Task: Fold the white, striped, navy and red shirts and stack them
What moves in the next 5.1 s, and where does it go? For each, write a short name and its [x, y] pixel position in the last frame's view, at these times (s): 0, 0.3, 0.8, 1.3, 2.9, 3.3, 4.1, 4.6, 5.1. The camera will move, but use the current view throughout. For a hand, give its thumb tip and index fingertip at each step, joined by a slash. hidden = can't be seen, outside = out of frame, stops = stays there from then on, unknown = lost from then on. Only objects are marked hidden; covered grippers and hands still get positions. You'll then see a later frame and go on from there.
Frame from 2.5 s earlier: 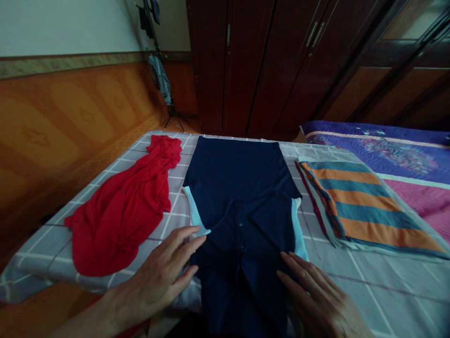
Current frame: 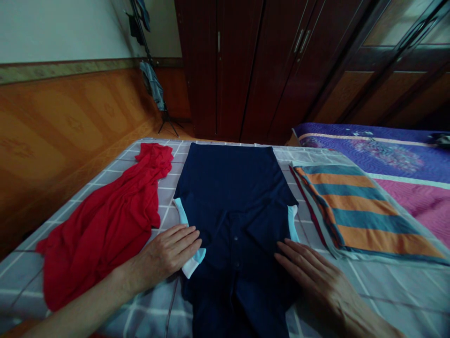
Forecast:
navy shirt with light trim: [236, 230] [235, 229] [236, 230] [235, 234] [233, 185] [231, 187] [234, 186] [231, 181] [232, 186]
left hand: [187, 246]/[202, 245] [189, 248]/[206, 244] [187, 249]/[203, 248] [178, 264]/[202, 261] [202, 181]/[205, 184] [197, 191]/[200, 182] [219, 162]/[213, 167] [214, 159]/[217, 157] [216, 162]/[219, 158]
right hand: [306, 273]/[274, 257] [308, 273]/[279, 262] [320, 279]/[283, 269] [328, 289]/[290, 278] unknown

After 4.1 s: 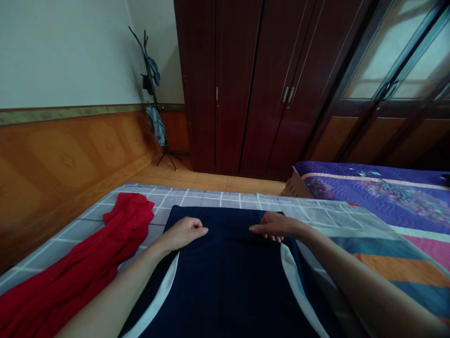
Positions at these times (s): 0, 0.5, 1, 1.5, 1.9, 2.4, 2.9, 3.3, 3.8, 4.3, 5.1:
navy shirt with light trim: [231, 272] [227, 266] [228, 273] [226, 272] [226, 270] [225, 270] [225, 275] [226, 279] stops
left hand: [210, 230]/[201, 236] [203, 226]/[207, 222] [206, 229]/[211, 221] [210, 220]/[202, 225] [209, 227]/[203, 221] [211, 240]/[209, 236] [211, 261]/[210, 246] [230, 263]/[222, 242] [227, 259]/[219, 244] [222, 252]/[217, 244] [222, 237]/[225, 241]
right hand: [249, 228]/[266, 240] [250, 223]/[250, 226] [248, 222]/[250, 227] [247, 216]/[246, 223] [244, 225]/[241, 219] [246, 240]/[241, 240] [233, 242]/[232, 233] [235, 252]/[236, 247] [234, 251]/[230, 255] [232, 244]/[230, 253] [230, 255]/[227, 261]

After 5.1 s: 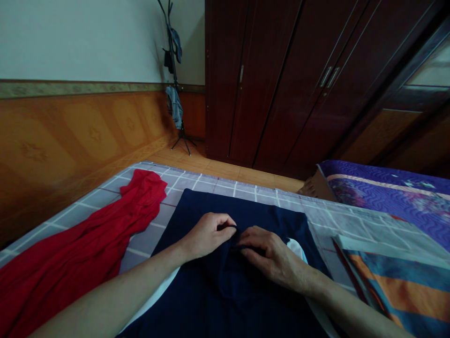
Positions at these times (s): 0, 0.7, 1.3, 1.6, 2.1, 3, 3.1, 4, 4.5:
left hand: [235, 229]/[238, 234] [242, 274]/[247, 234] [235, 281]/[251, 241] [214, 272]/[238, 258] [221, 213]/[219, 206] [217, 212]/[218, 205] [218, 212]/[219, 205] [221, 217]/[212, 210] [220, 214]/[217, 213]
right hand: [243, 250]/[238, 256] [246, 233]/[249, 250] [250, 233]/[249, 237] [250, 230]/[252, 237] unknown

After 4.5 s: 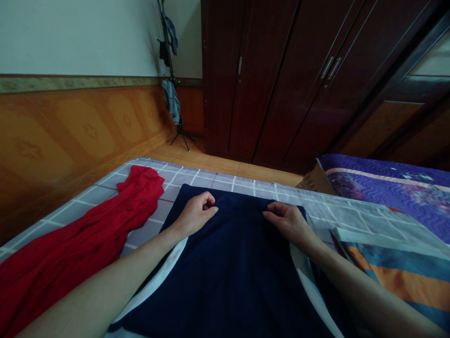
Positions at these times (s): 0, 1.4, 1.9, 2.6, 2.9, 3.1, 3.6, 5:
left hand: [218, 208]/[215, 208] [229, 248]/[231, 212] [230, 248]/[230, 210] [203, 259]/[198, 225] [222, 253]/[220, 222] [233, 239]/[226, 214] [230, 237]/[224, 213] [186, 291]/[200, 249]
right hand: [263, 213]/[265, 216] [244, 243]/[248, 209] [244, 243]/[248, 208] [245, 240]/[243, 211] [245, 241]/[243, 211] [245, 241]/[244, 211] [244, 245]/[243, 214] [223, 245]/[232, 216]

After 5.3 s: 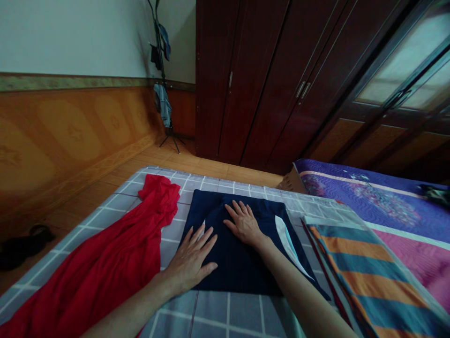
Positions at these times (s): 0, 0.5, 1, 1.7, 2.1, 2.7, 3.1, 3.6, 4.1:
navy shirt with light trim: [240, 241] [240, 241] [240, 242] [213, 237] [214, 238] [212, 232] [212, 235] stops
left hand: [213, 265]/[219, 238] [214, 264]/[220, 238] [199, 233]/[201, 222] [189, 219]/[191, 218] [189, 232]/[194, 216] [190, 238]/[195, 216] [186, 235]/[195, 216] [200, 245]/[201, 227] [183, 249]/[192, 238]
right hand: [225, 222]/[227, 207] [300, 261]/[304, 250] [305, 270]/[306, 276] [190, 258]/[186, 255] [195, 283]/[189, 252] [209, 277]/[201, 280] [221, 289]/[205, 276] [243, 285]/[238, 258] [240, 284]/[234, 261]

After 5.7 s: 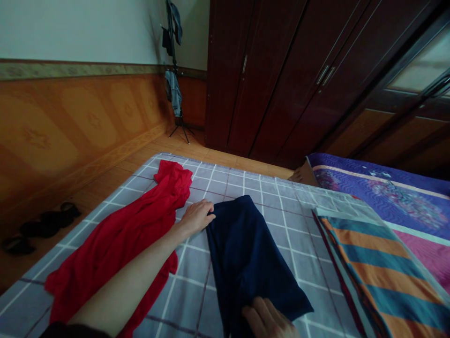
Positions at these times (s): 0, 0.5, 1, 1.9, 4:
left hand: [213, 217]/[213, 214] [209, 206]/[208, 207] [220, 212]/[224, 204] [267, 250]/[266, 222] [233, 223]/[229, 204]

